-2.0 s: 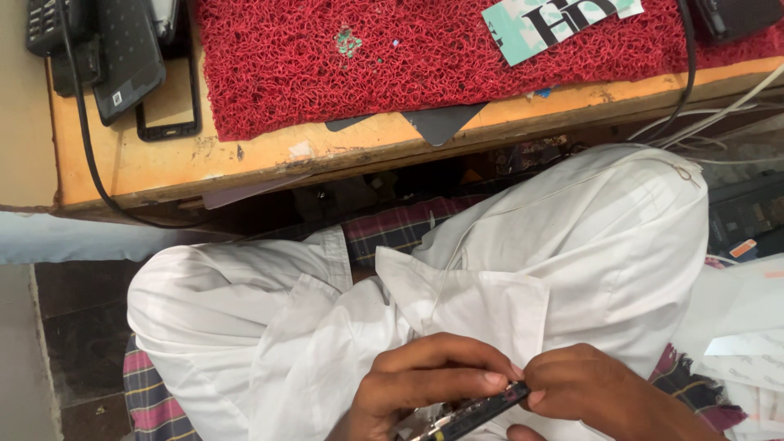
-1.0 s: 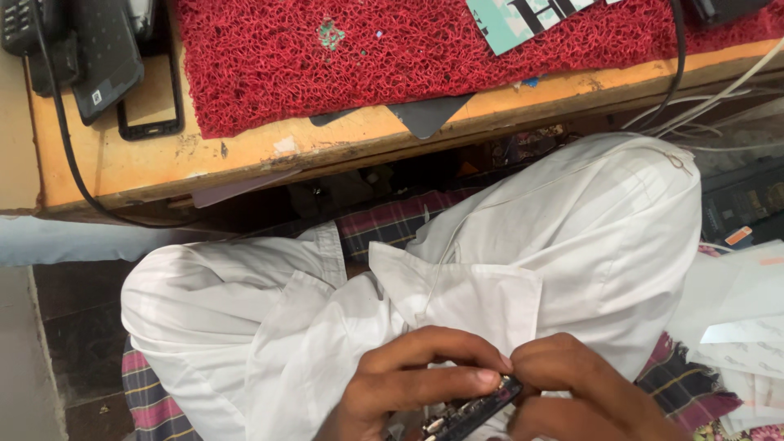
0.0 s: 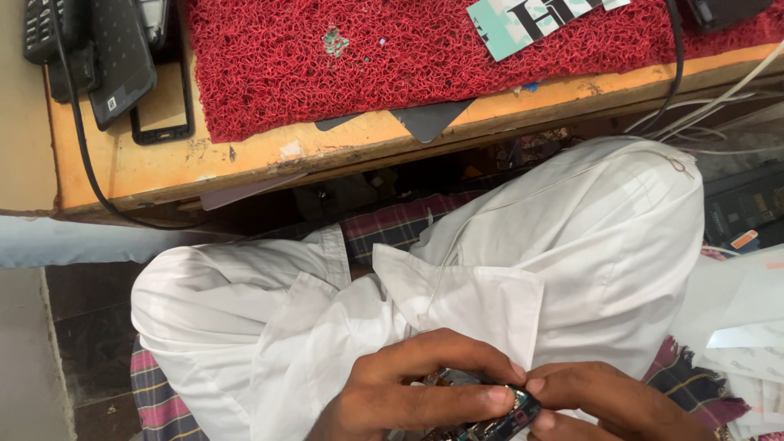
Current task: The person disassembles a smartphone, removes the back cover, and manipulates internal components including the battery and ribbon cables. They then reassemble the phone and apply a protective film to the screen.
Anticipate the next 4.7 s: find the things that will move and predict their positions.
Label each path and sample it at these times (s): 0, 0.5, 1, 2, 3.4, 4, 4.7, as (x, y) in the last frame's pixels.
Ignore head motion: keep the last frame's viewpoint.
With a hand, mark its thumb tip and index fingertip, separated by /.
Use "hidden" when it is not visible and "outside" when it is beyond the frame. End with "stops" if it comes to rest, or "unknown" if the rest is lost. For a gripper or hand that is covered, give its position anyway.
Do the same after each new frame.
opened black smartphone: (478, 419) (475, 417) (475, 421) (486, 421) (496, 420) stops
left hand: (482, 430)/(515, 410) (483, 425)/(514, 397) (479, 435)/(510, 393) (492, 433)/(522, 399) (508, 436)/(541, 398) (514, 440)/(548, 406) (517, 440)/(545, 403)
right hand: (546, 426)/(530, 400) (550, 435)/(545, 397) outside/(556, 411) (569, 438)/(575, 413) outside/(582, 409) outside/(585, 407) outside/(590, 413)

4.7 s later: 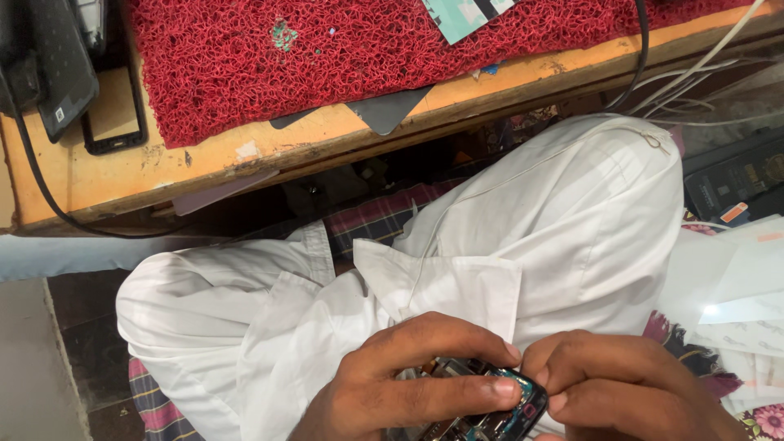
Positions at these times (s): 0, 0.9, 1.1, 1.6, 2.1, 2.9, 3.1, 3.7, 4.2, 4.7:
opened black smartphone: (475, 415) (481, 416) (482, 417) (465, 411) (469, 412) (478, 414) (480, 415) (477, 400) (450, 371) (446, 384)
left hand: (484, 433)/(511, 395) (485, 433)/(520, 391) (490, 432)/(522, 390) (478, 424)/(508, 376) (480, 429)/(509, 379) (488, 432)/(520, 382) (490, 436)/(522, 385) (460, 425)/(510, 363) (394, 409)/(479, 337) outside/(479, 340)
right hand: (564, 428)/(568, 399) (580, 423)/(584, 407) (565, 421)/(570, 404) (530, 421)/(562, 381) (517, 414)/(556, 385) (530, 410)/(566, 384) (542, 427)/(578, 395) (528, 399)/(556, 373) (491, 376)/(500, 334) (501, 370)/(511, 336)

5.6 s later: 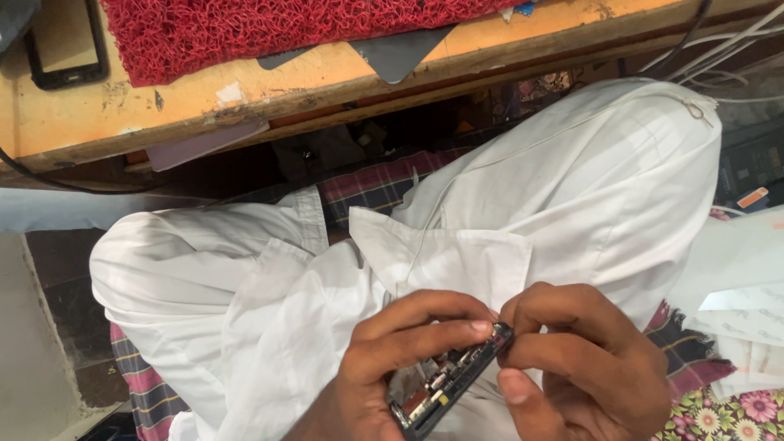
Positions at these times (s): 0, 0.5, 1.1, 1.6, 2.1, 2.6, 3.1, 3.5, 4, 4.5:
opened black smartphone: (451, 380) (451, 384) (457, 387) (460, 387) (464, 388) (454, 373) (446, 363) (454, 378) (450, 374) (444, 373)
left hand: (396, 434)/(487, 327) (462, 414)/(484, 324) (478, 408)/(489, 329) (474, 394)/(493, 344) (482, 401)/(502, 345) outside/(482, 320) (405, 439)/(481, 312) outside/(487, 325) (403, 440)/(485, 323) (380, 429)/(475, 319)
right hand: (502, 345)/(512, 335) (524, 356)/(527, 337) (515, 360)/(532, 337) (520, 356)/(537, 344) (519, 381)/(543, 342) (499, 360)/(516, 327) (494, 357)/(514, 308) (508, 353)/(524, 325) (517, 335)/(522, 323) (507, 347)/(516, 318)

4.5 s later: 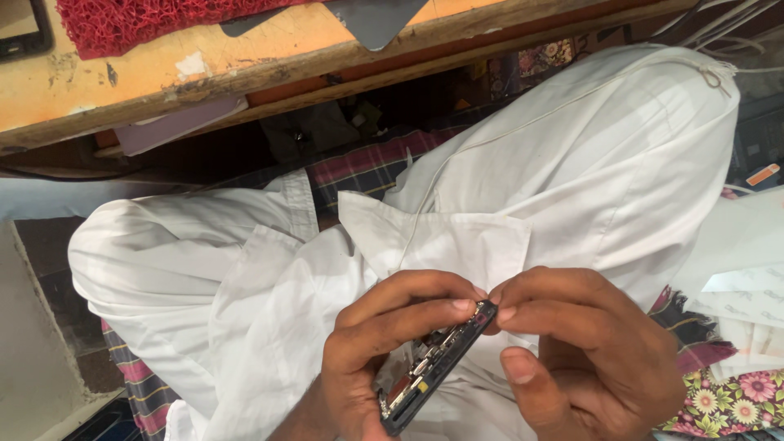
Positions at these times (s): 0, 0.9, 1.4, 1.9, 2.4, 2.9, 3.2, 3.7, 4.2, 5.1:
opened black smartphone: (436, 365) (441, 368) (449, 374) (446, 370) (436, 366) (437, 366) (439, 367) (440, 365) (450, 369) (462, 387)
left hand: (364, 432)/(470, 307) (386, 436)/(469, 308) (450, 429)/(478, 314) (456, 402)/(474, 308) (404, 426)/(463, 301) (393, 425)/(465, 300) (397, 429)/(464, 301) (394, 438)/(463, 302) outside/(473, 306) (461, 396)/(494, 338)
right hand: (503, 337)/(513, 306) (506, 339)/(518, 317) (512, 337)/(528, 320) (502, 349)/(514, 334) (496, 348)/(517, 310) (495, 348)/(520, 306) (499, 340)/(520, 307) (499, 333)/(519, 307) (510, 337)/(531, 317) (515, 378)/(546, 332)

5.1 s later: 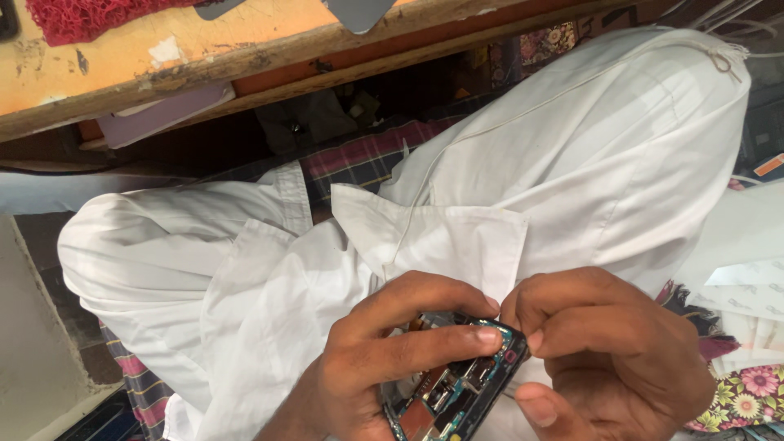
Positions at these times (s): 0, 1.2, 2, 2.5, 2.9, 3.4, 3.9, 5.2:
opened black smartphone: (453, 387) (437, 342) (440, 344) (437, 325) (434, 313) (437, 321) (444, 325) (445, 331)
left hand: (452, 397)/(487, 337) outside/(464, 280) outside/(463, 285) (416, 425)/(458, 269) (391, 368)/(451, 269) (395, 359)/(447, 268) (409, 370)/(458, 273) (430, 366)/(461, 277)
right hand: (509, 378)/(541, 330) (505, 336)/(508, 283) (495, 333)/(510, 294) (489, 317)/(503, 263) (468, 303)/(481, 273) (437, 362)/(478, 282) (449, 404)/(490, 286) (449, 377)/(486, 309)

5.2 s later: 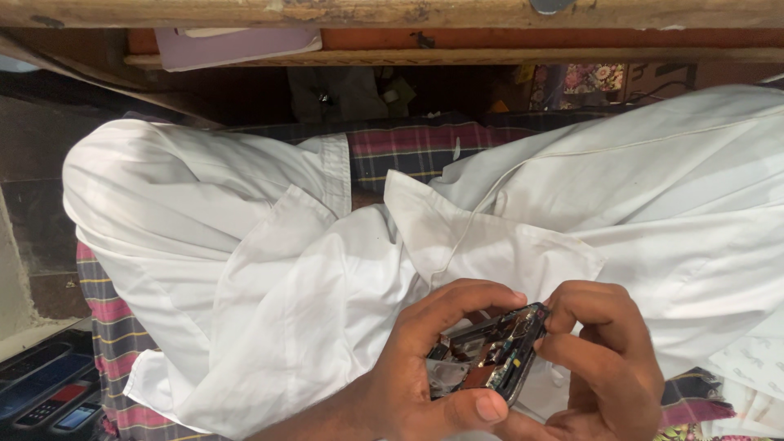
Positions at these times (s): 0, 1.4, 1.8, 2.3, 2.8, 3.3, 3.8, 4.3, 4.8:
opened black smartphone: (497, 355) (464, 334) (423, 316) (334, 309) (413, 367) (430, 384) (425, 375) (432, 339) (411, 331)
left hand: (506, 397)/(518, 301) (433, 391)/(505, 275) (419, 363)/(450, 244) (282, 340)/(364, 206) outside/(453, 255) outside/(465, 252) (389, 433)/(457, 240) (389, 377)/(457, 277) (361, 341)/(436, 257)
right hand: (487, 402)/(540, 340) (555, 375)/(583, 328) (547, 372)/(560, 337) (571, 332)/(581, 300) (587, 303)/(595, 272) (662, 301)/(611, 271) (569, 296)/(560, 270) (527, 314)/(518, 296) (473, 316)/(479, 306)

